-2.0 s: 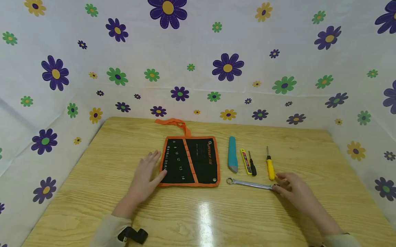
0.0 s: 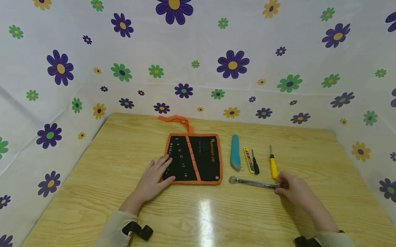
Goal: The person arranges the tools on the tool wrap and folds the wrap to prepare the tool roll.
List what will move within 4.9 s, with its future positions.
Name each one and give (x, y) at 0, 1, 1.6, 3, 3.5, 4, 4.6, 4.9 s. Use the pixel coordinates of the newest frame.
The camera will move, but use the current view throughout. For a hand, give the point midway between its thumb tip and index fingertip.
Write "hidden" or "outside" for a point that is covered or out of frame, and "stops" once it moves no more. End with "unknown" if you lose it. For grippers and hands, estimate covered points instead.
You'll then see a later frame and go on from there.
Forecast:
silver combination wrench: (254, 183) (254, 184) (253, 178) (227, 174) (220, 174) (218, 174) (214, 176) (212, 176)
right hand: (274, 186) (272, 187) (272, 173) (244, 167) (236, 169) (233, 171) (227, 174) (223, 173)

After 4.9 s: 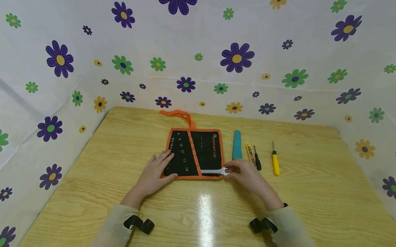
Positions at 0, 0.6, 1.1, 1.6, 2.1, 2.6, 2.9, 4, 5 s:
right hand: (225, 170) (217, 169) (215, 169) (216, 170) (218, 173) (218, 173) (224, 168) (233, 157) (242, 148)

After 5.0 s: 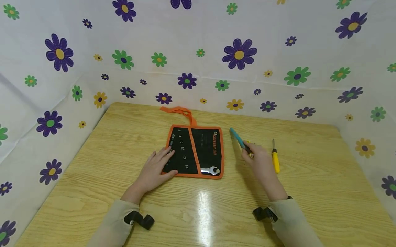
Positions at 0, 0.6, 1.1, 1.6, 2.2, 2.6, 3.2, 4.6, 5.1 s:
teal utility knife: (241, 141) (241, 139) (228, 145) (222, 153) (218, 155) (217, 156) (215, 156) (209, 157) (207, 158)
right hand: (243, 146) (254, 139) (248, 142) (241, 146) (235, 148) (234, 149) (231, 150) (218, 152) (213, 154)

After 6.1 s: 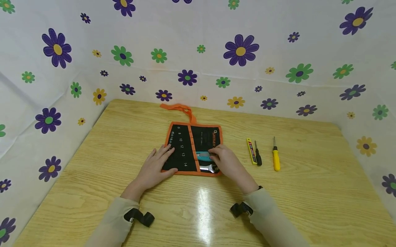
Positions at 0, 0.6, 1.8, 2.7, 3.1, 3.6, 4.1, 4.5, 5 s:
yellow spare blade case: (252, 151) (252, 151) (252, 148) (248, 149) (237, 151) (235, 151) (234, 148) (225, 146) (211, 147)
right hand: (210, 154) (214, 155) (250, 154) (247, 154) (242, 155) (239, 155) (239, 150) (230, 148) (218, 148)

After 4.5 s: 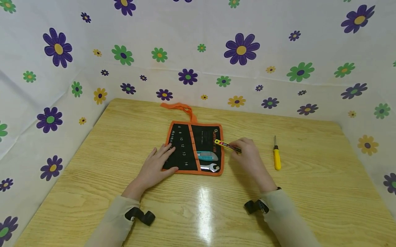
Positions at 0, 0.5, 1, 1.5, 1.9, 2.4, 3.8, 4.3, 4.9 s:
yellow spare blade case: (226, 145) (212, 146) (208, 147) (205, 146) (204, 147) (205, 146) (203, 146) stops
right hand: (231, 148) (218, 147) (215, 148) (212, 146) (210, 146) (213, 143) (209, 146) (204, 146) (216, 146)

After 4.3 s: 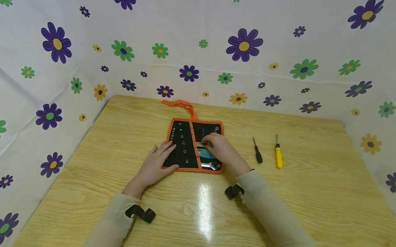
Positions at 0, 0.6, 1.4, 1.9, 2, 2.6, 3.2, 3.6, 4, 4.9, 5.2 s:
yellow-handled screwdriver: (278, 153) (278, 153) (278, 153) (278, 153) (278, 153) (277, 151) (270, 140) (258, 136) (242, 133) (215, 136) (213, 136)
right hand: (205, 144) (217, 144) (259, 144) (272, 148) (272, 148) (274, 150) (270, 141) (260, 136) (243, 134) (218, 135) (215, 135)

